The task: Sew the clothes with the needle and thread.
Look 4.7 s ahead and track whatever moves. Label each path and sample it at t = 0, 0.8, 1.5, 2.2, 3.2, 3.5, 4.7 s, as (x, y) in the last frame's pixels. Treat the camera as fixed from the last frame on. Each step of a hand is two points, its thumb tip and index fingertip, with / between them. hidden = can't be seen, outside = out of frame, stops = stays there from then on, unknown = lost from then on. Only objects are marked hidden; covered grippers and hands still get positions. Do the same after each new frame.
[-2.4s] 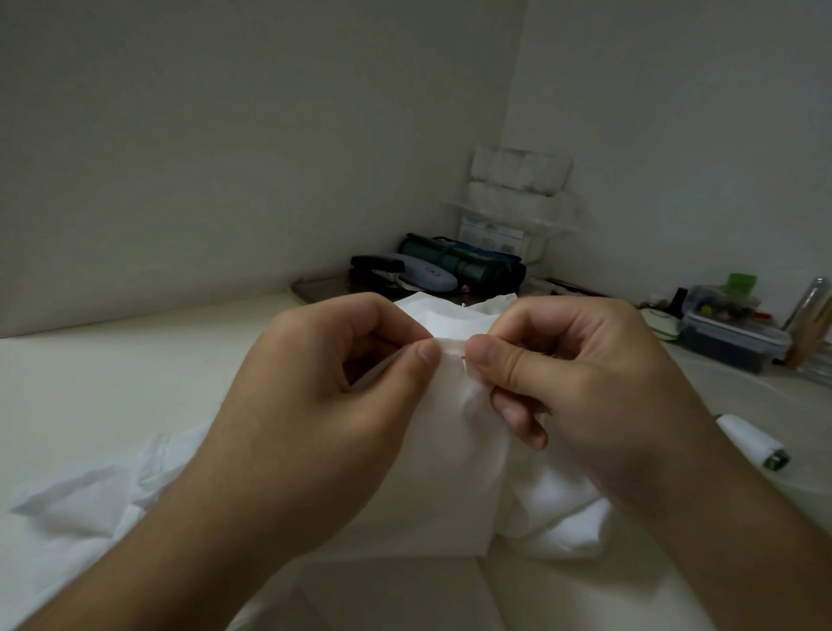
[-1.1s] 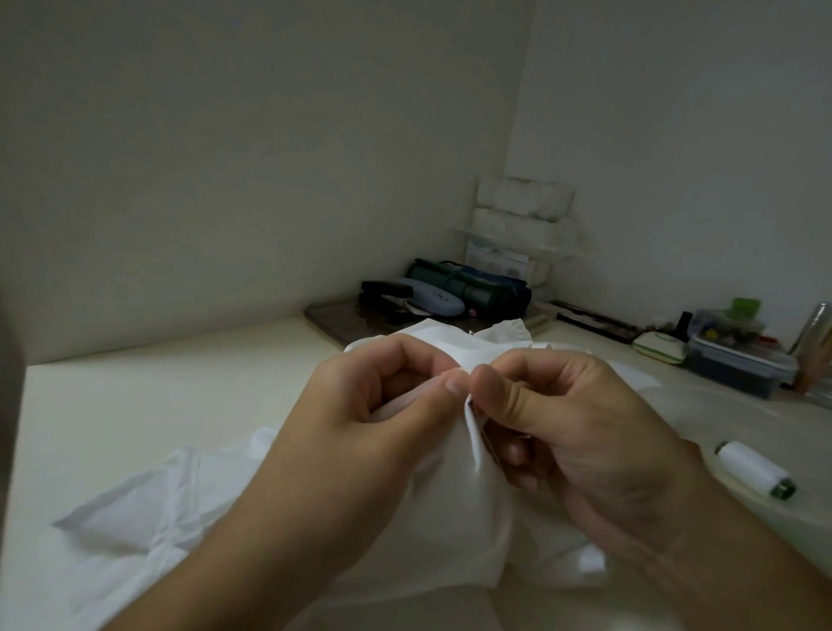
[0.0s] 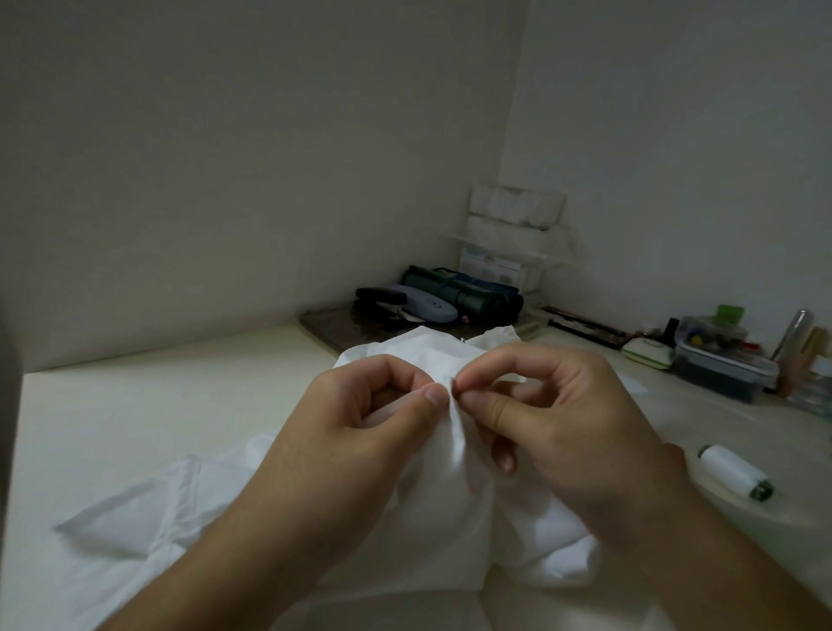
white shirt: (429, 501) (436, 507) (439, 514) (435, 502) stops
sewing needle with white thread: (454, 388) (459, 391) (499, 365) hidden hidden (519, 379) (513, 372)
left hand: (439, 383)/(442, 409) (448, 389)/(447, 408) (439, 407)/(440, 433) (405, 382)/(411, 403) (417, 386)/(418, 405) (427, 391)/(429, 411) (419, 387)/(423, 408)
right hand: (461, 395)/(455, 388) (462, 392)/(452, 366) (503, 348)/(502, 354) (502, 369)/(501, 348) (478, 375)/(463, 368) (454, 394)/(463, 404) (453, 393)/(462, 394)

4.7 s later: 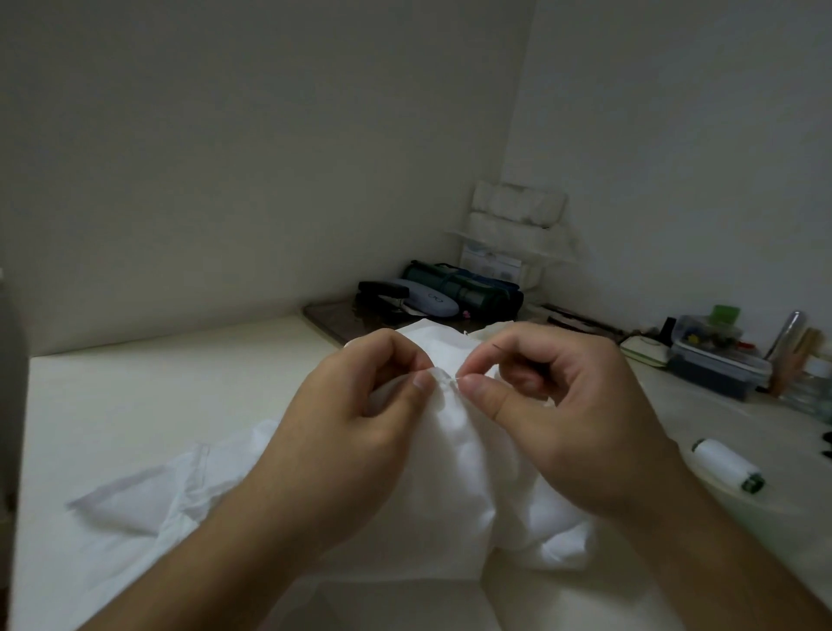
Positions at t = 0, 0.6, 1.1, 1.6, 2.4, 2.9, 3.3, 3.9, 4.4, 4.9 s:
sewing needle with white thread: (517, 360) (588, 309) (619, 294) (528, 325) (481, 371) (489, 369) (505, 344) stops
left hand: (425, 374)/(429, 394) (417, 369)/(420, 390) (410, 356)/(411, 380) (430, 358)/(432, 379) (432, 359)/(444, 371) (462, 367)/(452, 385) (446, 367)/(453, 382) (437, 365)/(460, 387) (439, 375)/(449, 396) (439, 372)/(448, 395)
right hand: (459, 380)/(468, 381) (546, 321)/(545, 337) (580, 310)/(574, 326) (510, 355)/(490, 328) (496, 371)/(481, 373) (486, 367)/(477, 369) (489, 354)/(475, 366) (479, 354)/(463, 367) (486, 350)/(479, 378) (490, 353)/(476, 367)

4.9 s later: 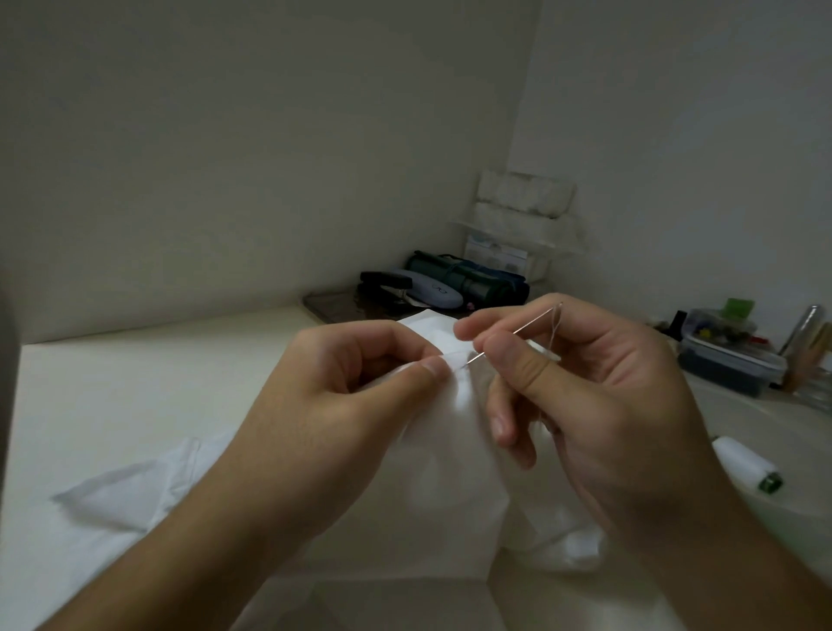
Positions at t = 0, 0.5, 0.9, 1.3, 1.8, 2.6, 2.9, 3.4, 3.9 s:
sewing needle with white thread: (512, 334) (509, 338) (512, 347) (513, 346) (511, 350) (507, 359) (508, 357) (482, 359) (481, 357)
right hand: (500, 342)/(484, 357) (494, 339)/(476, 353) (484, 352)/(484, 362) (487, 352)/(491, 369) (480, 353)/(492, 377) (473, 362)/(481, 382) (484, 365)/(481, 377) (489, 368)/(477, 375) (498, 363)/(479, 370)

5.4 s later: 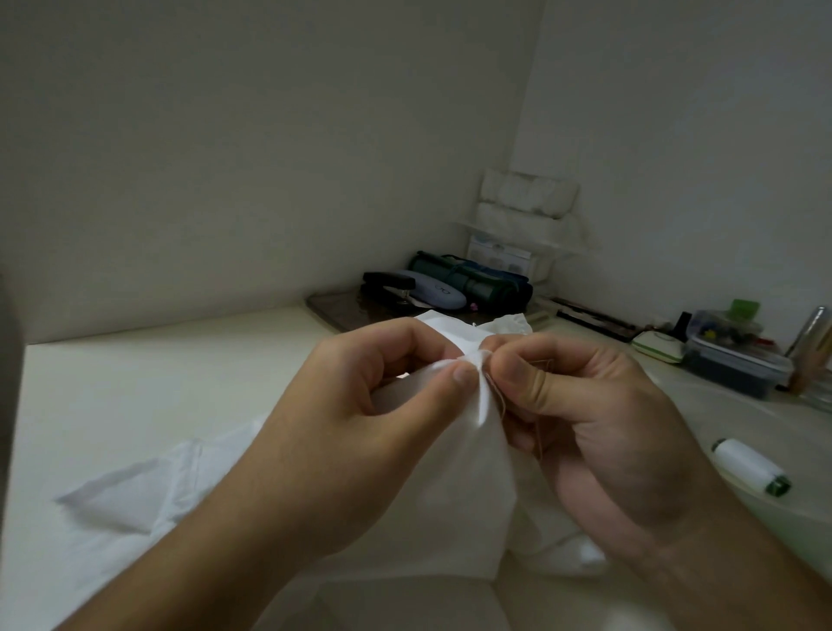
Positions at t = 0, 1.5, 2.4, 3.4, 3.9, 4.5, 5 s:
sewing needle with white thread: (489, 362) (458, 362) (546, 316) hidden hidden hidden (530, 339)
left hand: (470, 367)/(472, 389) (457, 368)/(462, 378) (437, 395)/(445, 419) (490, 371)/(494, 381) (475, 368)/(480, 389) (471, 376)/(477, 401) (478, 371)/(473, 392)
right hand: (497, 379)/(478, 378) (477, 376)/(471, 388) (551, 315)/(544, 320) (510, 333)/(511, 345) (480, 371)/(469, 374) (535, 338)/(528, 337) (496, 360)/(506, 383)

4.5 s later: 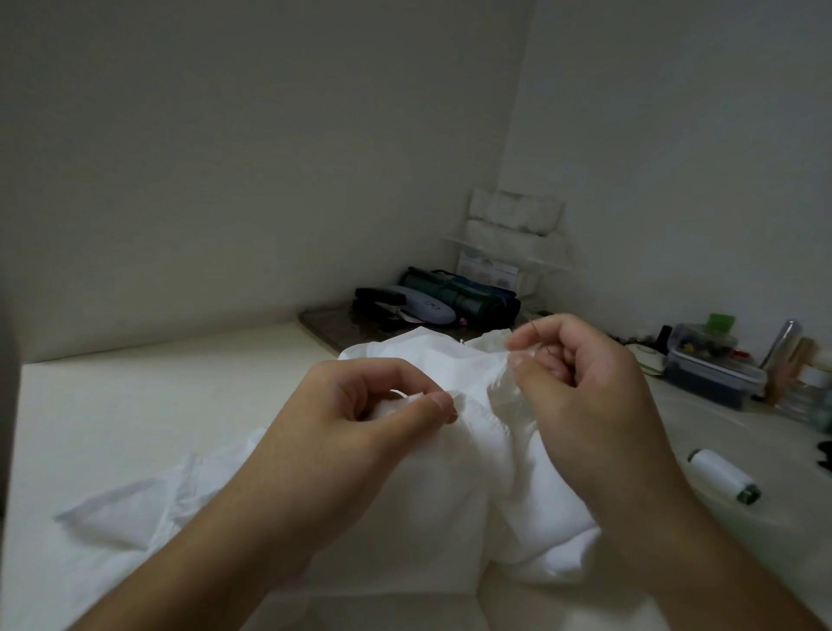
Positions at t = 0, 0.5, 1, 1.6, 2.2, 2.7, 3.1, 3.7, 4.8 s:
left hand: (453, 396)/(459, 419) (460, 391)/(456, 410) (449, 393)/(456, 408) (447, 396)/(455, 416) (451, 403)/(453, 422) (444, 404)/(457, 419) (438, 400)/(451, 426) (418, 396)/(438, 360) (437, 374)/(432, 395)
right hand: (515, 357)/(508, 357) (478, 379)/(488, 401) (454, 400)/(453, 423) (488, 377)/(488, 407) (547, 352)/(527, 368) (456, 395)/(464, 415) (521, 350)/(514, 370) (505, 395)/(476, 384) (480, 371)/(492, 396)

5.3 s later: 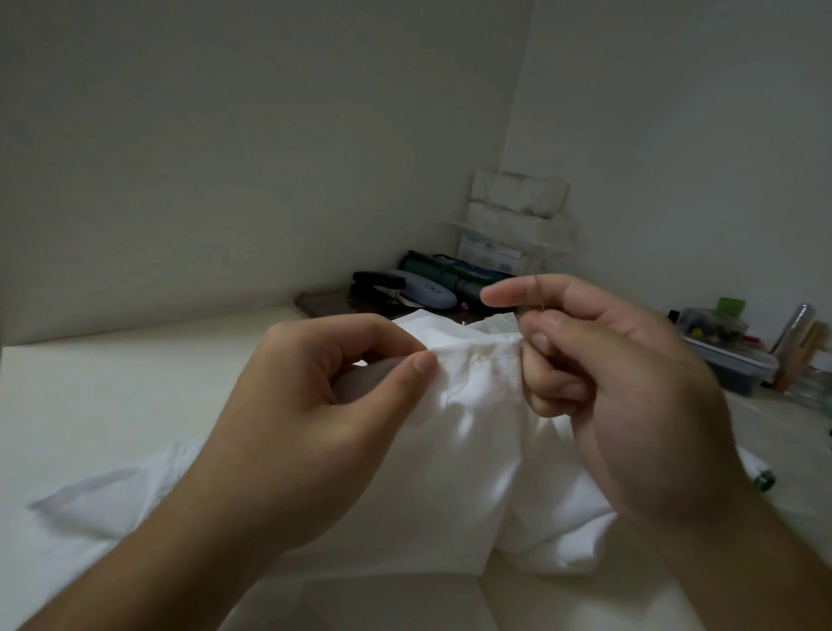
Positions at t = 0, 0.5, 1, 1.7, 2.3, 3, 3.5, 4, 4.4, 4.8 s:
sewing needle with white thread: (542, 304) (508, 355) (540, 361) (502, 369) (498, 366) (491, 376) (504, 377) (503, 382) (495, 383) (489, 375)
left hand: (440, 354)/(430, 382) (430, 360)/(437, 374) (435, 362)/(440, 378) (431, 353)/(448, 364) (431, 351)/(450, 361) (430, 353)/(453, 362) (433, 355)/(454, 370) (433, 360)/(444, 375) (436, 360)/(439, 385) (431, 358)/(434, 380)
right hand: (541, 323)/(492, 306) (510, 356)/(494, 358) (533, 361)/(515, 373) (504, 360)/(495, 380) (499, 354)/(490, 371) (475, 376)/(488, 398) (469, 373)/(493, 399) (472, 376)/(491, 397) stops

